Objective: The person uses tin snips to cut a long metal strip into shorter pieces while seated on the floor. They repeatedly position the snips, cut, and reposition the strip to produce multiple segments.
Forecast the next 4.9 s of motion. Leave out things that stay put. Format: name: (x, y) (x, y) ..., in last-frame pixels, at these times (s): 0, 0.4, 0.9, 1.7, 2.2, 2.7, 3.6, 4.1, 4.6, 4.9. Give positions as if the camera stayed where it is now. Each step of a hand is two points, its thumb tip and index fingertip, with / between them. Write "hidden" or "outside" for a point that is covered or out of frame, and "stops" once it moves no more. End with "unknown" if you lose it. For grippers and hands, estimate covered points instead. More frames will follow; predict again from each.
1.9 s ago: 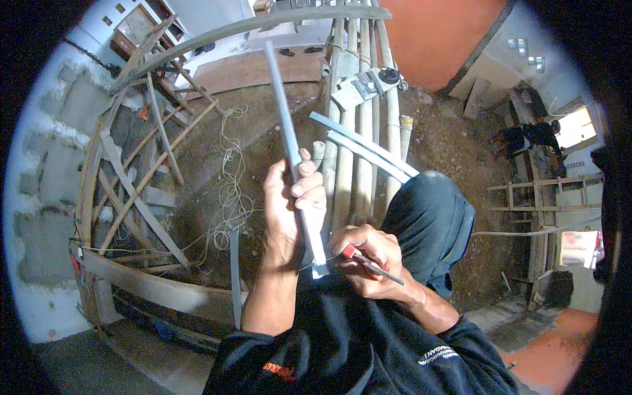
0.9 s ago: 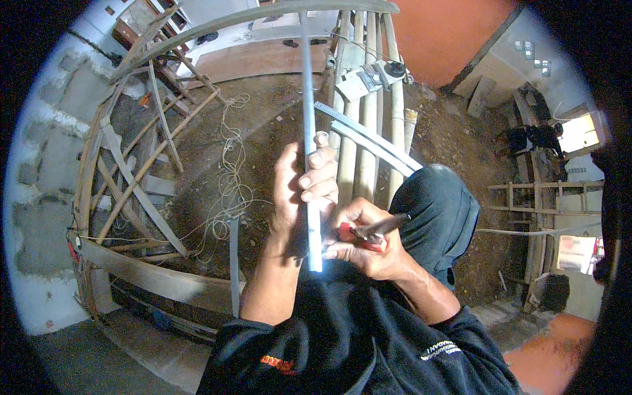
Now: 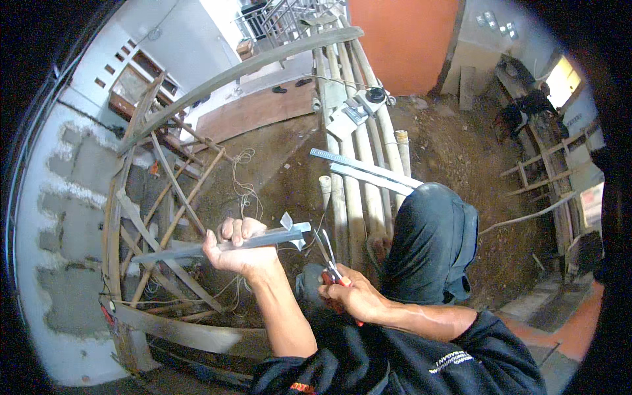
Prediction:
red-handled tin snips: (334, 272) (318, 260) (311, 245) (353, 236) (351, 227) (350, 242) (332, 240) stops
long galvanized metal channel: (225, 246) (236, 244) (244, 234) (247, 234) (277, 237) (285, 228) (256, 234) stops
left hand: (202, 230)/(220, 238) (208, 232)/(230, 236) (208, 229)/(226, 228) (218, 224)/(224, 229) (253, 214)/(261, 222) (274, 213)/(274, 218) (229, 222)/(245, 223) stops
right hand: (323, 288)/(328, 284) (306, 275)/(317, 268) (302, 266)/(311, 251) (326, 247)/(324, 246) (310, 262)/(318, 227) (324, 256)/(327, 211) (329, 256)/(335, 231) (332, 260)/(335, 240) (329, 256)/(340, 245) (327, 254)/(337, 248)

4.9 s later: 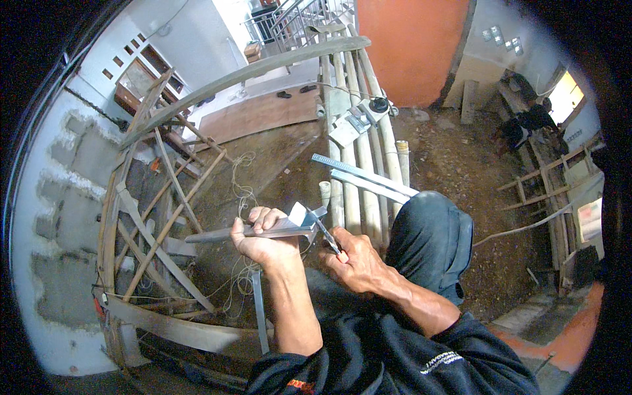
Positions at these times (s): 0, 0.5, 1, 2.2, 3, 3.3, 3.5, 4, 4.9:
red-handled tin snips: (335, 245) (331, 222) (315, 170) (349, 206) (355, 208) (344, 206) (313, 245) (298, 273) (322, 211)
long galvanized metal channel: (254, 232) (217, 229) (194, 208) (234, 214) (144, 198) (224, 256) (241, 276) (225, 239) (280, 231)
galvanized metal channel with tabbed ends: (260, 312) (260, 312) (260, 312) (260, 312) (260, 312) (260, 312) (260, 312) (240, 290) (289, 245)
left hand: (232, 217)/(249, 219) (188, 211)/(211, 219) (151, 217)/(176, 210) (216, 207)/(230, 204) (189, 221)/(187, 228) (240, 319)/(231, 317) (269, 329)/(257, 325) (258, 273)/(252, 265) (286, 234)/(292, 237)
right hand: (326, 255)/(336, 249) (338, 230)/(342, 210) (323, 181)/(326, 166) (361, 219)/(351, 208) (347, 220)/(350, 209) (328, 224)/(330, 216) (300, 254)/(300, 253) (282, 285)/(293, 284) (302, 206)/(303, 208)

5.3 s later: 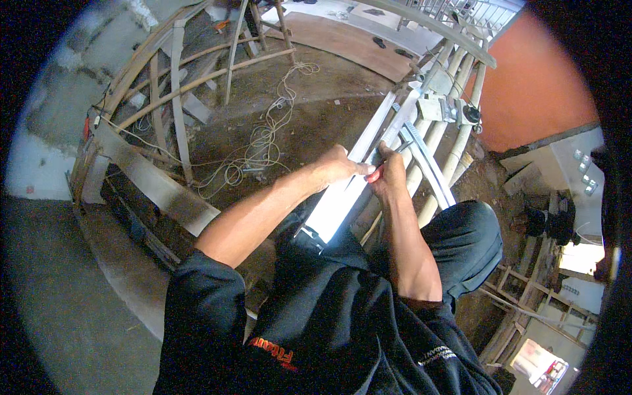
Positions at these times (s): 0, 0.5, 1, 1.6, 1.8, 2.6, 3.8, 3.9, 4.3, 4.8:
red-handled tin snips: (387, 161) (374, 172) (384, 157) (379, 167) (380, 168) (390, 165) (411, 152) (411, 152) (407, 159) (402, 169)
long galvanized metal channel: (348, 163) (350, 166) (352, 161) (357, 165) (360, 168) (363, 167) (391, 120) (399, 106) (396, 76) (389, 83)
galvanized metal channel with tabbed ends: (367, 166) (365, 175) (370, 171) (369, 176) (370, 177) (382, 178) (416, 133) (424, 120) (426, 94) (423, 104)
left hand: (368, 168)/(361, 172) (369, 170)/(364, 177) (364, 162)/(364, 175) (372, 168)/(369, 178) (378, 170)/(372, 179) (386, 168)/(379, 177) (372, 166)/(364, 160) (369, 169)/(361, 158) (341, 173)/(334, 160) (333, 189)/(325, 174)
right hand: (381, 141)/(373, 142) (374, 153)/(370, 155) (380, 141)/(374, 150) (380, 147)/(374, 151) (380, 151)/(374, 154) (391, 147)/(383, 145) (395, 145)/(399, 145) (398, 141)/(400, 142) (391, 145)/(395, 135) (384, 156)/(396, 136)

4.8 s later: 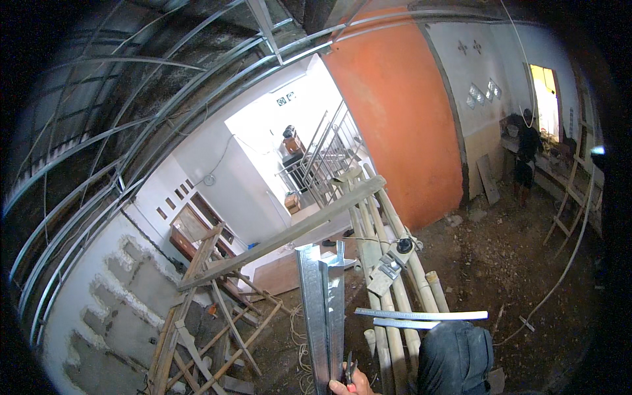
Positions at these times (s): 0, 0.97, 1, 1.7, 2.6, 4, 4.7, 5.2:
red-handled tin snips: (350, 379) (363, 355) (362, 355) (348, 367) (353, 384) (335, 372) outside outside
long galvanized metal channel: (316, 336) (334, 362) (334, 364) outside outside (291, 375) (263, 371) (266, 368)
galvanized metal channel with tabbed ends: (335, 336) (349, 360) (349, 361) outside outside outside stops
left hand: outside outside outside outside outside (290, 377)/(308, 369) (245, 371)/(268, 358) (245, 370)/(267, 353)
right hand: (333, 383)/(333, 368) (342, 362)/(341, 346) (341, 363)/(340, 346) (332, 371)/(333, 366) (339, 391)/(340, 384) (321, 386)/(321, 377) outside outside

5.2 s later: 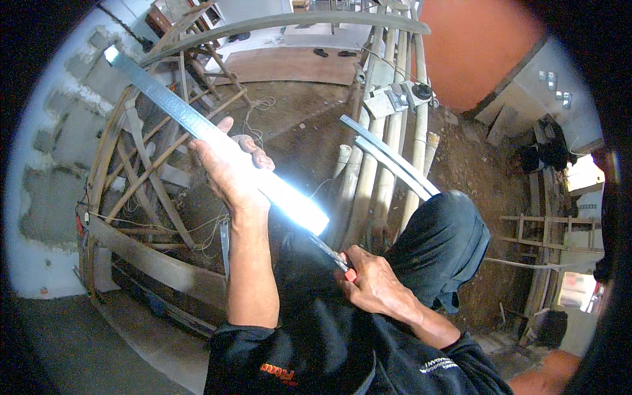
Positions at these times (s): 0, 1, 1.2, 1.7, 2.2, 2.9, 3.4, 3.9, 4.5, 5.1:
red-handled tin snips: (341, 264) (341, 248) (342, 247) (342, 250) (343, 252) (344, 255) (344, 256) (344, 259) stops
long galvanized metal channel: (219, 144) (227, 148) (228, 148) (232, 150) (231, 148) (228, 148) (228, 146) (235, 138) (254, 133) (253, 126)
left hand: (188, 142)/(228, 121) (203, 146)/(235, 128) (203, 145)/(235, 128) (208, 145)/(239, 130) (206, 147)/(239, 131) (204, 147)/(238, 129) (207, 145)/(239, 129) (221, 132)/(251, 129) (250, 127)/(271, 133) (251, 125)/(266, 132)
right hand: (343, 275)/(349, 263) (348, 259)/(356, 240) (351, 259)/(357, 237) (351, 261)/(357, 239) (347, 262)/(358, 247) (348, 265)/(358, 251) (348, 268)/(354, 253) (339, 276)/(342, 272) (339, 283)/(337, 282) (342, 277)/(345, 263)

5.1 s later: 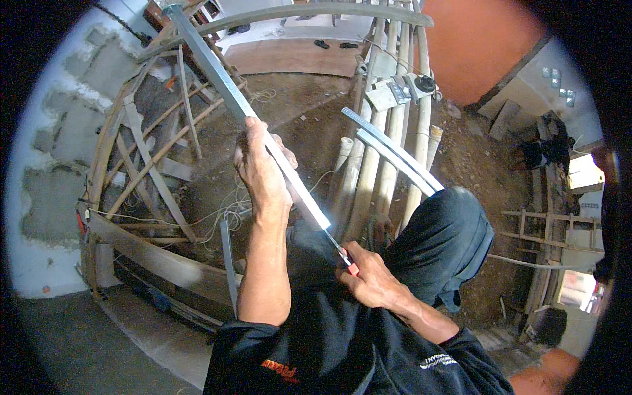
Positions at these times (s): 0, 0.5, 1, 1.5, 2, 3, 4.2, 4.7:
long galvanized metal channel: (251, 120) (261, 127) (260, 124) (261, 125) (266, 123) (261, 121) (252, 126) (257, 129)
left hand: (248, 119)/(264, 126) (269, 120)/(274, 136) (271, 118)/(275, 136) (271, 116)/(274, 135) (276, 116)/(281, 131) (264, 112)/(278, 127) (250, 127)/(257, 126) (254, 125)/(261, 125)

